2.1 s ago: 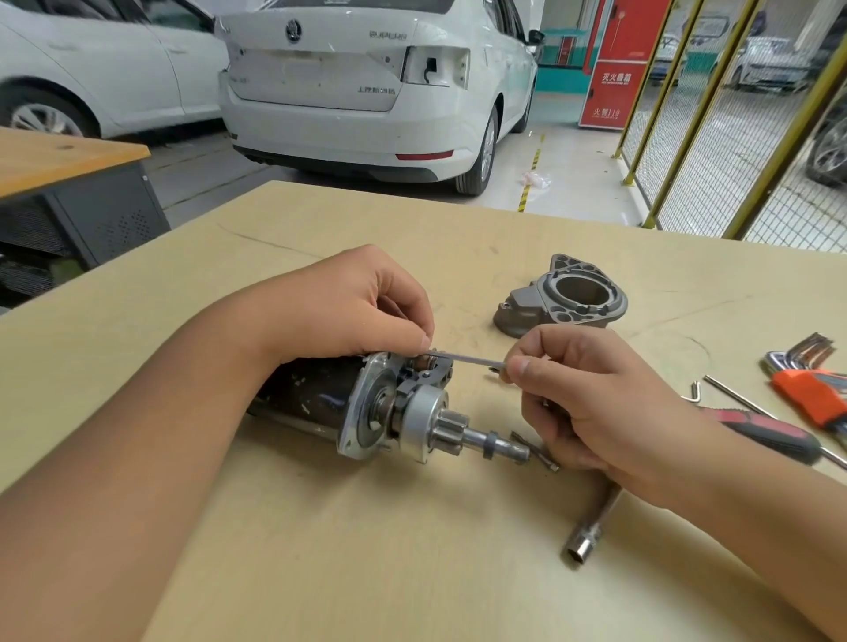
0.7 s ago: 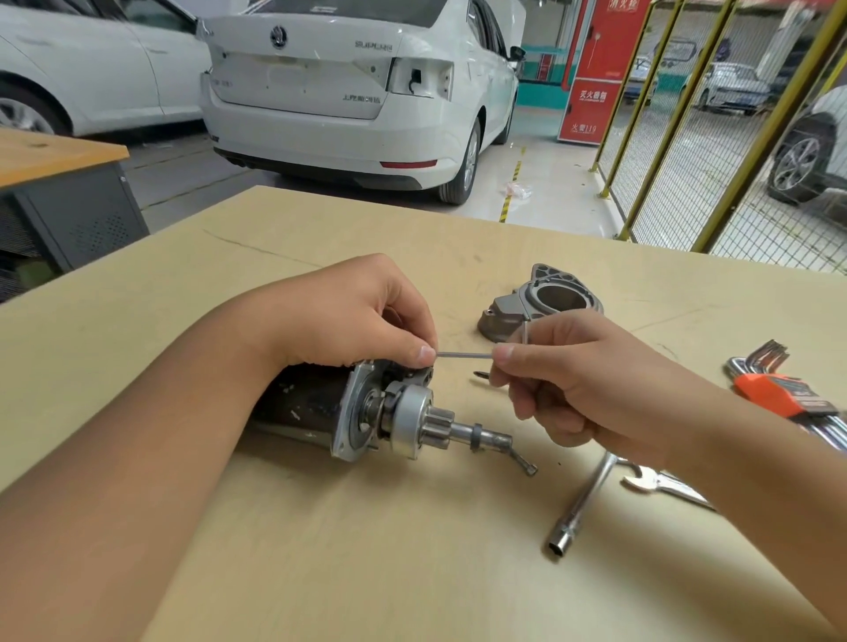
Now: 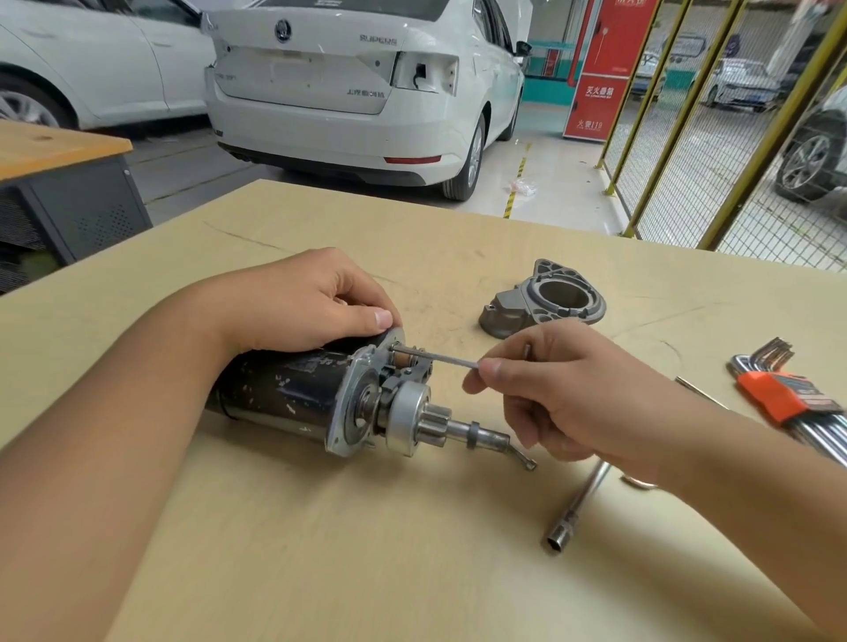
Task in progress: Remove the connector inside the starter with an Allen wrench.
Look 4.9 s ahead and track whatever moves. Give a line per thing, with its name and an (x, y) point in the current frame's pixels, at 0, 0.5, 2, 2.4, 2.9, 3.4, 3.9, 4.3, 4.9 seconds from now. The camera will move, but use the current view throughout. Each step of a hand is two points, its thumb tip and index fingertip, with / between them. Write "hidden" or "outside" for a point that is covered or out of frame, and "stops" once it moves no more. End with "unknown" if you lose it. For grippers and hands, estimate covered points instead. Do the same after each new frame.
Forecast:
starter motor: (347, 400) (355, 400) (363, 393) (362, 395) (360, 394) (362, 394) (365, 396) stops
silver Allen wrench: (450, 360) (527, 389) (512, 438) stops
silver Allen wrench: hidden hidden (568, 382) (588, 387) (600, 388) (629, 352) (502, 380) (463, 376) (448, 378)
left hand: (385, 316)/(403, 340) (420, 323)/(413, 334) (441, 314)/(409, 337) (438, 315)/(433, 322) (436, 305)/(438, 308) (439, 305)/(440, 309) (419, 320)/(429, 335) (438, 350)/(437, 338) (429, 354)/(431, 336)
right hand: (484, 365)/(479, 402) (553, 381)/(567, 403) (586, 394)/(601, 393) (603, 399)/(623, 391) (616, 392)/(624, 406) (663, 351)/(658, 351) (542, 393)/(514, 387) (480, 378)/(480, 410) (484, 389)/(475, 411)

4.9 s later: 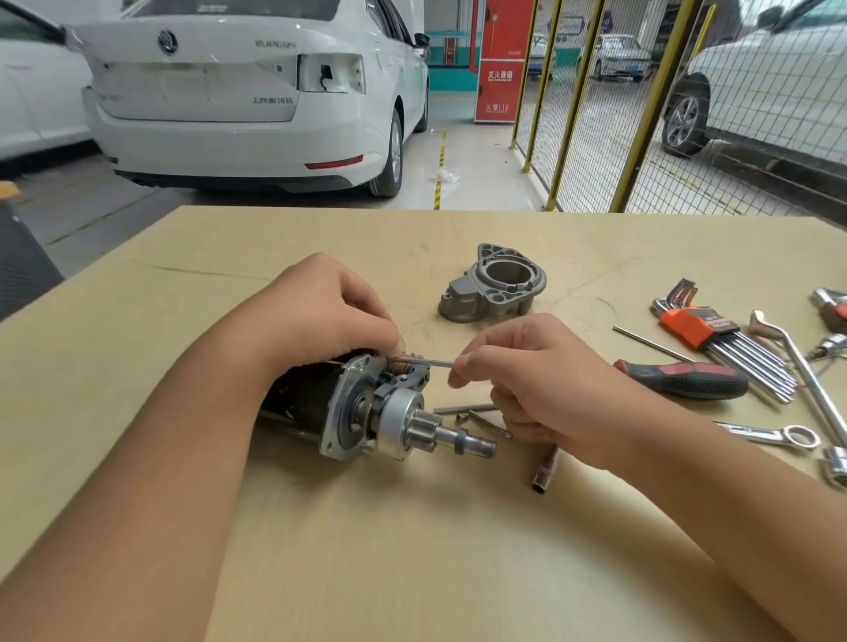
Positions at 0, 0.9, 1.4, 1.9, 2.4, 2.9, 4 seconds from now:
silver Allen wrench: (434, 363) (431, 362) (547, 341) (587, 364) stops
silver Allen wrench: (655, 345) (655, 345) (635, 344) (619, 343) (457, 326) (404, 359) (424, 342)
left hand: (404, 348)/(401, 332) (402, 345)/(400, 333) (410, 347)/(399, 332) (403, 348)/(397, 334) (380, 325)/(395, 329) (380, 327)/(396, 327) (427, 354)/(444, 359)
right hand: (459, 370)/(456, 390) (451, 360)/(453, 374) (551, 327)/(553, 335) (626, 344)/(633, 354) (463, 334)/(464, 351) (425, 353)/(412, 365) (433, 339)/(436, 332)

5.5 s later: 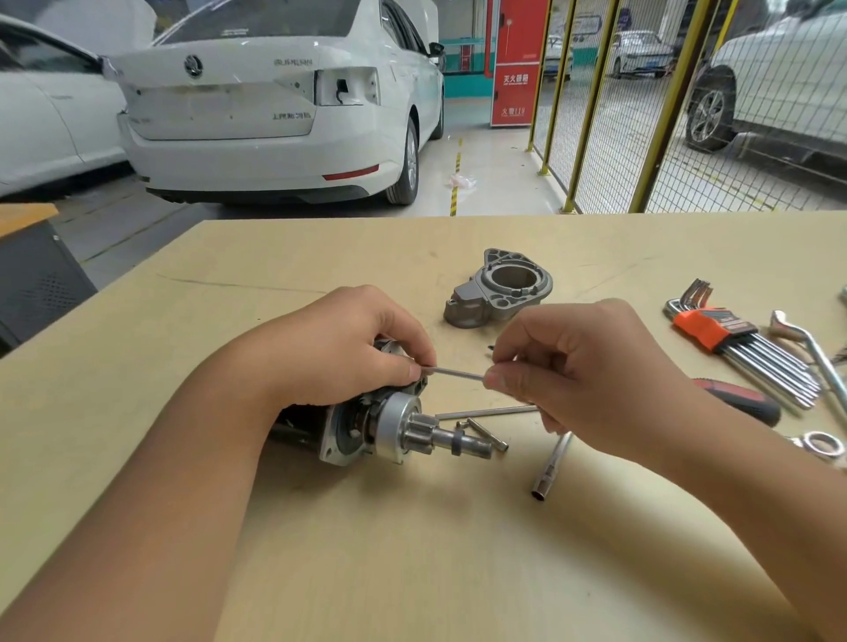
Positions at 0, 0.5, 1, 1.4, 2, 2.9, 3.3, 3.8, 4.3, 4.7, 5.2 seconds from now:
starter motor: (348, 424) (350, 421) (350, 419) (346, 413) (346, 414) (351, 432) (352, 432) (344, 410) (344, 410) (341, 407) (337, 410)
silver Allen wrench: (461, 375) (470, 360) (463, 359) (453, 352) (444, 368) (472, 372) (479, 374) (450, 374) (447, 369) (502, 369) (494, 379)
left hand: (427, 371)/(443, 371) (413, 357)/(426, 367) (413, 337)/(429, 353) (382, 319)/(404, 325) (406, 311)/(416, 319) (452, 369)/(453, 376) (446, 370)/(449, 376) (367, 321)/(373, 347) (367, 320)/(369, 349) (367, 318)/(369, 338) (371, 320)/(375, 335)
right hand: (491, 377)/(509, 377) (506, 328)/(504, 414) (491, 371)/(490, 394) (489, 357)/(484, 385) (480, 380)/(482, 400) (487, 377)/(512, 371) (497, 356)/(517, 375) (483, 381)/(495, 401) (496, 374)/(499, 391) (540, 367)/(547, 366) (536, 414)/(543, 407)

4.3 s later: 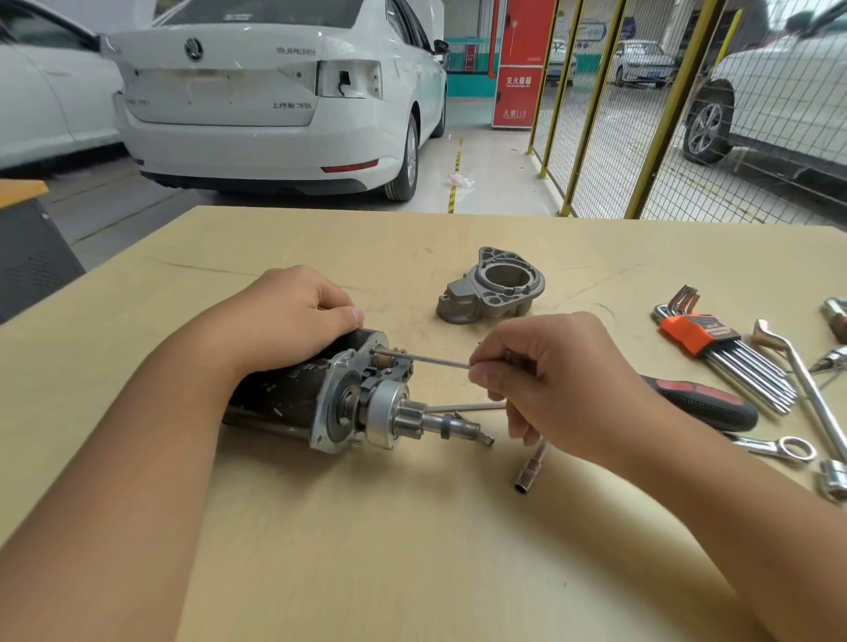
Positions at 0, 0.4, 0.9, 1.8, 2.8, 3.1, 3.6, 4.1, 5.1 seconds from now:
starter motor: (333, 398) (330, 396) (326, 398) (325, 394) (348, 388) (351, 391) (349, 389) (350, 395) (348, 400)
silver Allen wrench: (476, 406) (476, 406) (486, 408) (498, 368) stops
silver Allen wrench: (437, 361) (491, 364) (483, 376) stops
red and black screwdriver: (658, 389) (658, 389) (658, 389) (658, 389) (658, 389) (658, 389) (658, 389) (659, 352) (611, 293)
left hand: (359, 310)/(361, 339) (360, 309)/(361, 328) (364, 311)/(367, 326) (366, 321)/(395, 319) (373, 316)/(395, 311) (376, 314)/(393, 311) (377, 312)/(400, 313) (379, 316)/(399, 324) (377, 315)/(396, 325)
right hand: (485, 368)/(487, 385) (529, 364)/(535, 362) (522, 409)/(529, 403) (767, 447)/(775, 436) outside outside (839, 348)/(810, 338) (634, 362)/(636, 356) (592, 371)/(615, 374)

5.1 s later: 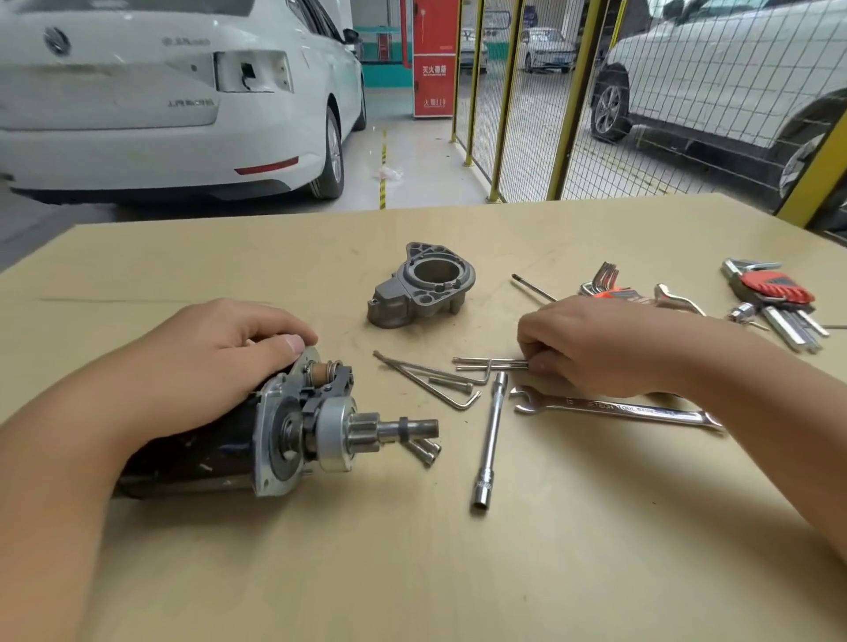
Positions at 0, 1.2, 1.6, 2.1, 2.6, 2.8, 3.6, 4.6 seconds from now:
starter motor: (275, 434) (270, 431) (270, 432) (270, 431) (277, 435) (277, 435) (267, 458) (265, 458)
silver Allen wrench: (503, 361) (534, 340) (516, 321) (528, 356) (442, 316) (420, 360) (373, 409) (373, 415)
silver Allen wrench: (500, 368) (535, 346) (521, 327) (555, 349) stops
left hand: (298, 334)/(321, 342) (296, 334)/(320, 342) (296, 335)/(320, 343) (299, 334)/(329, 331) (326, 351)/(331, 349) (328, 366)/(320, 357) (324, 388)/(329, 370) (322, 379)/(328, 364)
right hand: (530, 360)/(552, 362) (533, 352)/(527, 324) (548, 307)/(548, 283) (562, 326)/(556, 331) (488, 328)/(502, 348) (453, 342)/(480, 377) (439, 409)/(478, 434) (433, 411)/(463, 436)

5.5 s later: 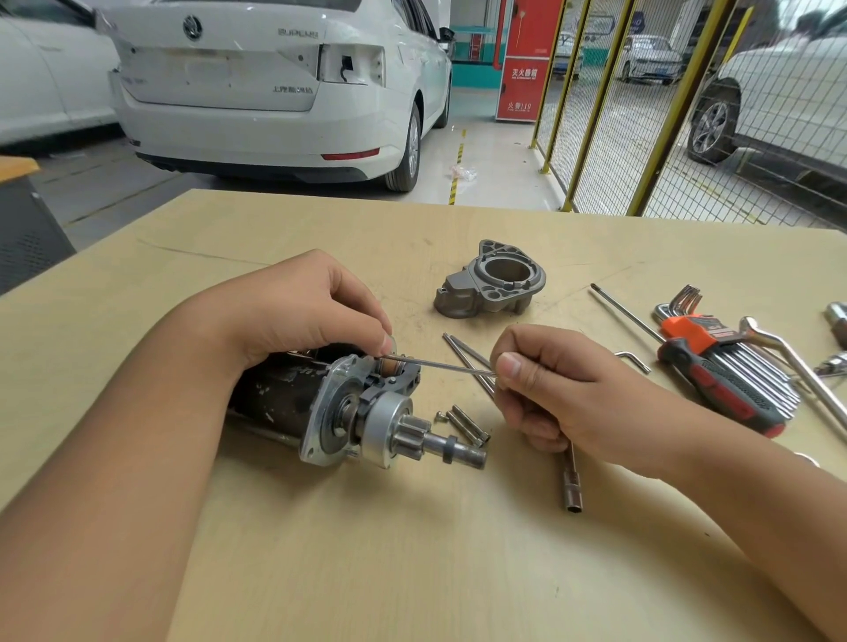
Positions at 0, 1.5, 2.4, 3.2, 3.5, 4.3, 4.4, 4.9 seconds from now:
silver Allen wrench: (450, 367) (449, 373) (455, 376) (453, 377) (452, 377) (466, 365) (466, 365) (469, 354)
left hand: (392, 351)/(397, 339) (394, 357)/(401, 341) (408, 359)/(408, 361) (397, 359)/(399, 361) (401, 359)/(403, 361) (443, 353)/(438, 368) (443, 354)/(435, 368) (434, 350)/(440, 364)
right hand: (495, 360)/(517, 397) (497, 381)/(520, 413) (493, 376)/(515, 409) (495, 378)/(517, 410) (493, 381)/(511, 405) (485, 320)/(480, 395) (483, 332)/(479, 398) (486, 370)/(499, 377)

